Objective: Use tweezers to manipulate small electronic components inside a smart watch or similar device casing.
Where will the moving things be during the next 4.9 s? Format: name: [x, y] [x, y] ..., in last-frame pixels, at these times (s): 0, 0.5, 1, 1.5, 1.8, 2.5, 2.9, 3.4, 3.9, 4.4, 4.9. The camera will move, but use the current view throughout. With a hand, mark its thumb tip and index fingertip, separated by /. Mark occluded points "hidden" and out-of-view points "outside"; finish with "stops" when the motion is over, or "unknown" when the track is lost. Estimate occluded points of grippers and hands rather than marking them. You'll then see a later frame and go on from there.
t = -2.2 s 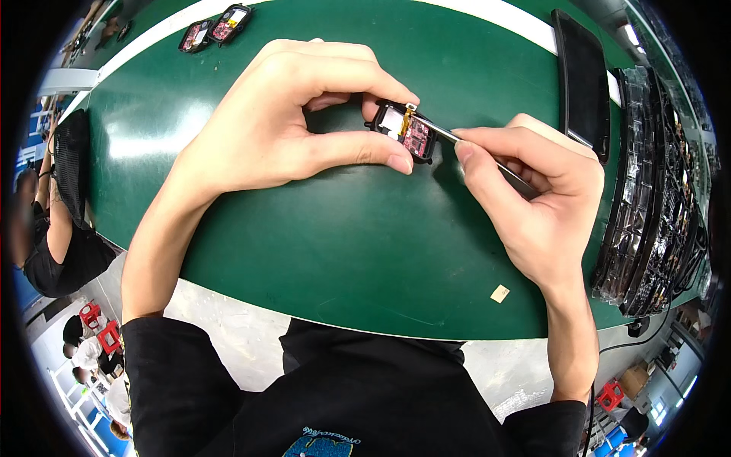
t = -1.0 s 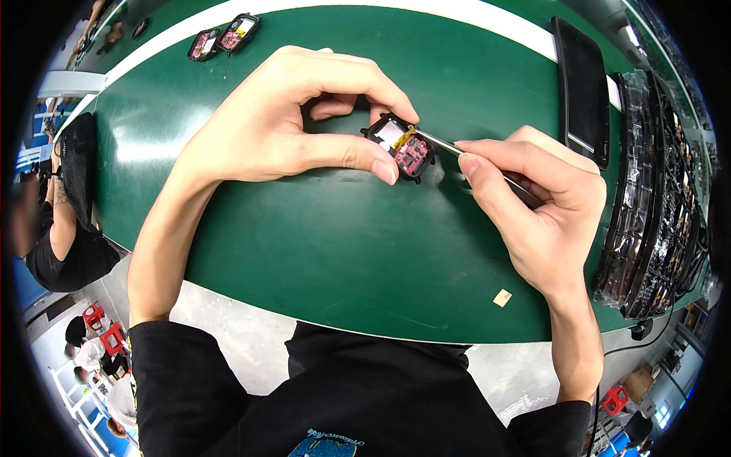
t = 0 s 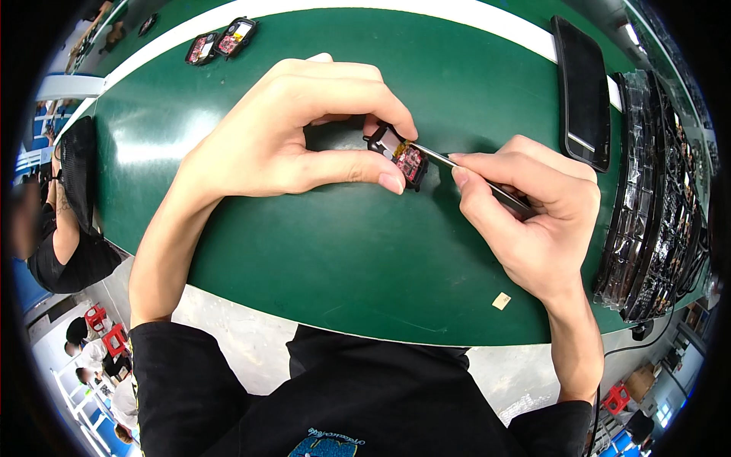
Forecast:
metal tweezers: [471, 176] [494, 150] [478, 128] [464, 132] [458, 131] [477, 141] [500, 133] [506, 128] [503, 151] [484, 155] [488, 155]
open black smartwatch casing: [397, 157] [397, 150] [364, 97] [676, 144] [664, 153] [671, 161] stops
open black smartwatch casing: [236, 37] [236, 37] [236, 37] [236, 37] [236, 37] [236, 37] [296, 42] [408, 112] [415, 135] [419, 134] [420, 130]
left hand: [383, 198]/[404, 135] [379, 191]/[408, 123] [360, 131]/[365, 73] [669, 164]/[679, 134] [660, 153]/[673, 141] [263, 31]/outside [303, 77]/[329, 25] [395, 155]/[410, 89] [396, 173]/[427, 108] [398, 172]/[426, 109] [399, 166]/[417, 102]
right hand: [464, 176]/[462, 162] [487, 153]/[488, 137] [472, 126]/[468, 107] [468, 143]/[456, 132] [461, 147]/[452, 139] [473, 146]/[465, 132] [493, 135]/[487, 122] [508, 133]/[499, 117] [500, 152]/[494, 139] [477, 153]/[474, 144] [481, 154]/[477, 134]

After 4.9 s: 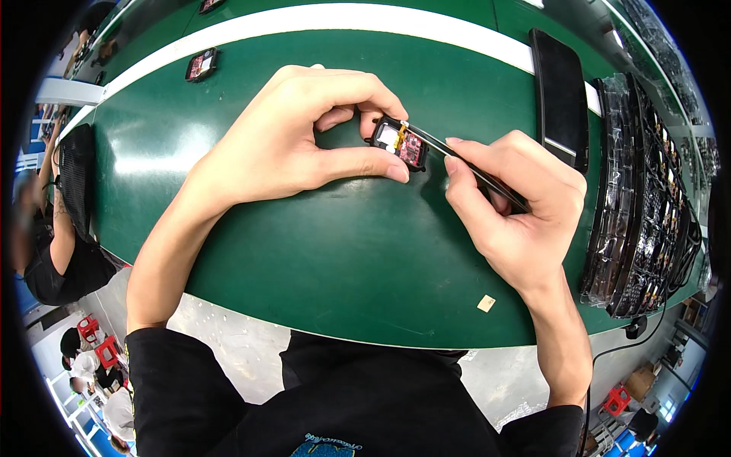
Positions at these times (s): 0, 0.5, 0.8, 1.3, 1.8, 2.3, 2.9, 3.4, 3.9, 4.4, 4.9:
metal tweezers: [467, 166] [460, 164] [463, 170] [462, 175] [461, 175] [460, 175] [459, 179] [484, 155] [466, 135] [478, 140] [460, 137]
open black smartwatch casing: [400, 144] [396, 146] [391, 153] [387, 158] [386, 159] [385, 159] [388, 157] [390, 158] [408, 84] [657, 197] [661, 204]
left hand: [384, 178]/[400, 119] [379, 180]/[398, 121] [365, 188]/[397, 128] [366, 192]/[401, 133] [372, 195]/[401, 146] [372, 194]/[400, 142] [374, 193]/[401, 142] [371, 192]/[401, 136] [399, 120]/[410, 58] [645, 205]/[661, 182] outside
right hand: [460, 165]/[456, 146] [452, 164]/[454, 147] [454, 169]/[452, 153] [454, 171]/[451, 158] [450, 172]/[448, 159] [451, 172]/[449, 159] [454, 175]/[446, 162] [475, 154]/[475, 139] [464, 133]/[458, 119] [465, 141]/[457, 139] [459, 141]/[452, 125]

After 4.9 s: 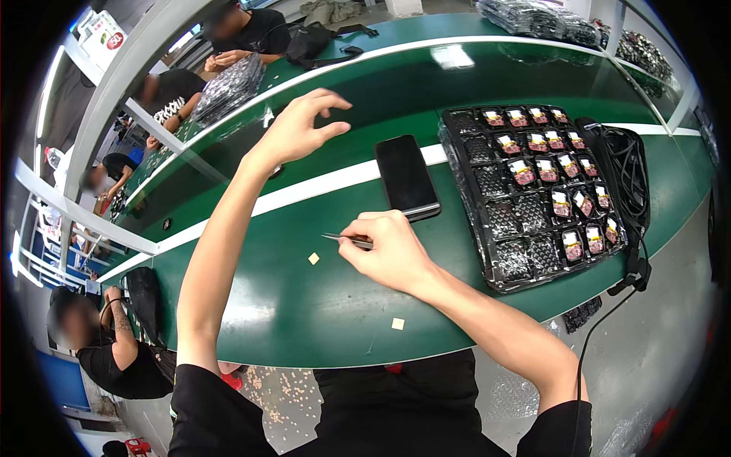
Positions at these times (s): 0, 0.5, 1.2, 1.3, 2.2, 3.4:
metal tweezers: [348, 239] [358, 231] [362, 229] [360, 230] [358, 257] [353, 257]
open black smartwatch casing: [275, 170] [279, 171] [315, 250] [314, 250] [323, 262] [320, 263]
left hand: [345, 129]/[349, 107] [278, 179]/[279, 163] [316, 269]/[316, 236] [313, 269]/[315, 236] [322, 284]/[325, 248] [318, 283]/[323, 250]
right hand: [346, 241]/[344, 235] [353, 235]/[352, 229] [360, 230]/[356, 226] [357, 233]/[354, 228] [354, 257]/[352, 253] [351, 259]/[345, 251]

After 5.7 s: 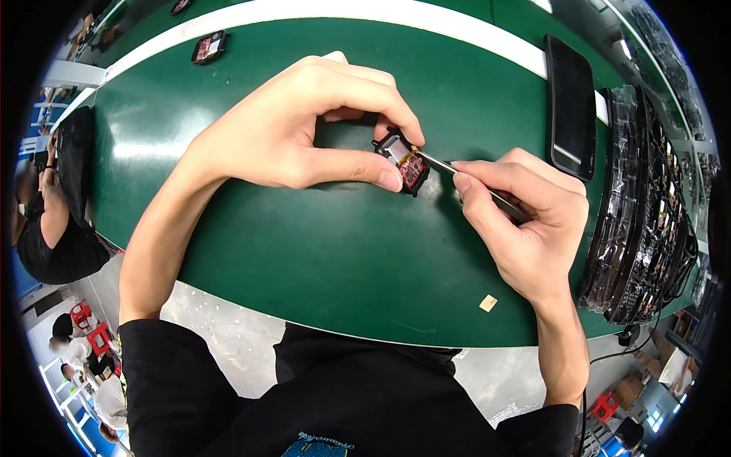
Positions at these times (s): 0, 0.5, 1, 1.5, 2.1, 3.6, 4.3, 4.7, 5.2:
metal tweezers: [473, 184] [473, 187] [471, 187] [471, 186] [470, 188] [465, 193] [489, 157] [485, 138] [482, 161]
open black smartwatch casing: [402, 161] [401, 161] [400, 162] [399, 161] [399, 161] [398, 165] [393, 166] [395, 113] [651, 262]
left hand: [380, 191]/[412, 145] [380, 194]/[409, 147] [377, 190]/[409, 145] [375, 192]/[408, 144] [371, 194]/[407, 145] [371, 197]/[406, 145] [368, 198]/[409, 143] [380, 154]/[392, 88] [634, 266]/[655, 242]
right hand: [464, 181]/[462, 168] [461, 184]/[461, 168] [460, 182]/[459, 171] [462, 180]/[461, 170] [461, 185]/[456, 166] [458, 191]/[453, 173] [481, 160]/[484, 146] [477, 135]/[476, 121] [469, 134]/[479, 114]

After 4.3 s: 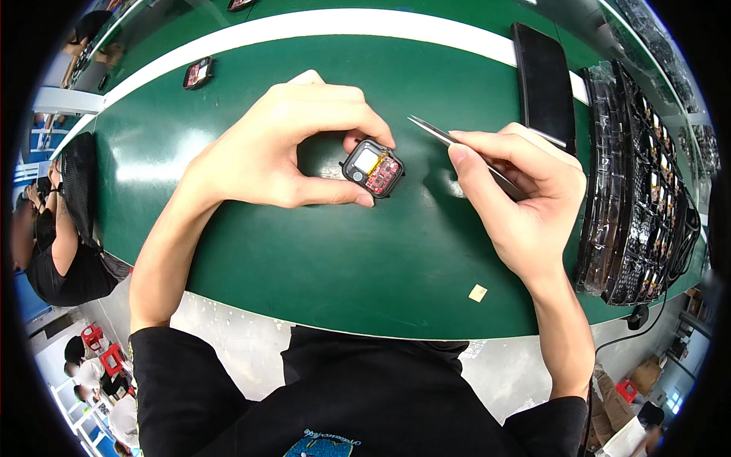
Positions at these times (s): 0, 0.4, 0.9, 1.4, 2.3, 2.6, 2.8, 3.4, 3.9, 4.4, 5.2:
metal tweezers: [464, 151] [459, 133] [458, 155] [453, 141] [478, 130] [478, 134] [474, 143] [456, 169] [458, 169] [452, 167] [453, 173]
open black smartwatch casing: [372, 169] [366, 119] [650, 241] stops
open black smartwatch casing: [241, 3] [241, 3] [241, 3] [241, 3] [374, 114] [373, 114] [379, 128] [389, 152] [389, 146] [391, 147] [380, 158]
left hand: [354, 201]/[386, 145] [358, 159]/[363, 97] [631, 246]/[652, 219] [517, 18]/outside [359, 161]/[397, 62] [369, 154]/[380, 83] [369, 160]/[386, 104] [375, 187]/[399, 129] [375, 180]/[391, 125] [376, 184]/[389, 127] [359, 193]/[390, 137]
right hand: [456, 155]/[458, 141] [450, 131]/[448, 118] [441, 131]/[449, 110] [450, 145]/[446, 138] [470, 130]/[466, 120] [472, 136]/[467, 123] [471, 147]/[465, 133] [449, 165]/[448, 159] [448, 170]/[448, 150] [444, 164]/[444, 149] [452, 172]/[441, 160]

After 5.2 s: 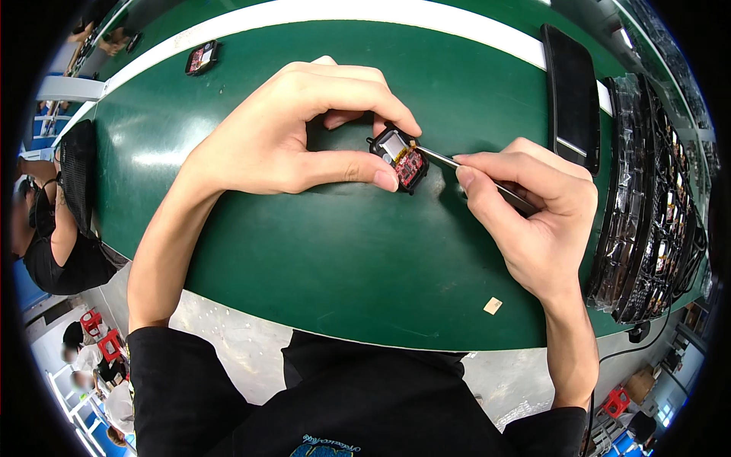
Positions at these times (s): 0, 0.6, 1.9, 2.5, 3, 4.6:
metal tweezers: [475, 177] [475, 180] [467, 115] [420, 100] [479, 138] [471, 157]
open black smartwatch casing: [399, 158] [399, 162] [486, 151] [631, 278] [638, 296] hidden
open black smartwatch casing: [202, 57] [202, 57] [202, 57] [202, 57] [202, 57] [402, 141]
left hand: [373, 194]/[410, 134] [377, 195]/[409, 140] [457, 187]/[480, 98] [629, 298]/[655, 296] [232, 57]/[216, 18] [385, 173]/[410, 115]
right hand: [474, 176]/[463, 162] [466, 178]/[463, 164] [466, 132]/[471, 122] [445, 137]/[447, 116] [482, 148]/[484, 140] [457, 156]/[453, 142]

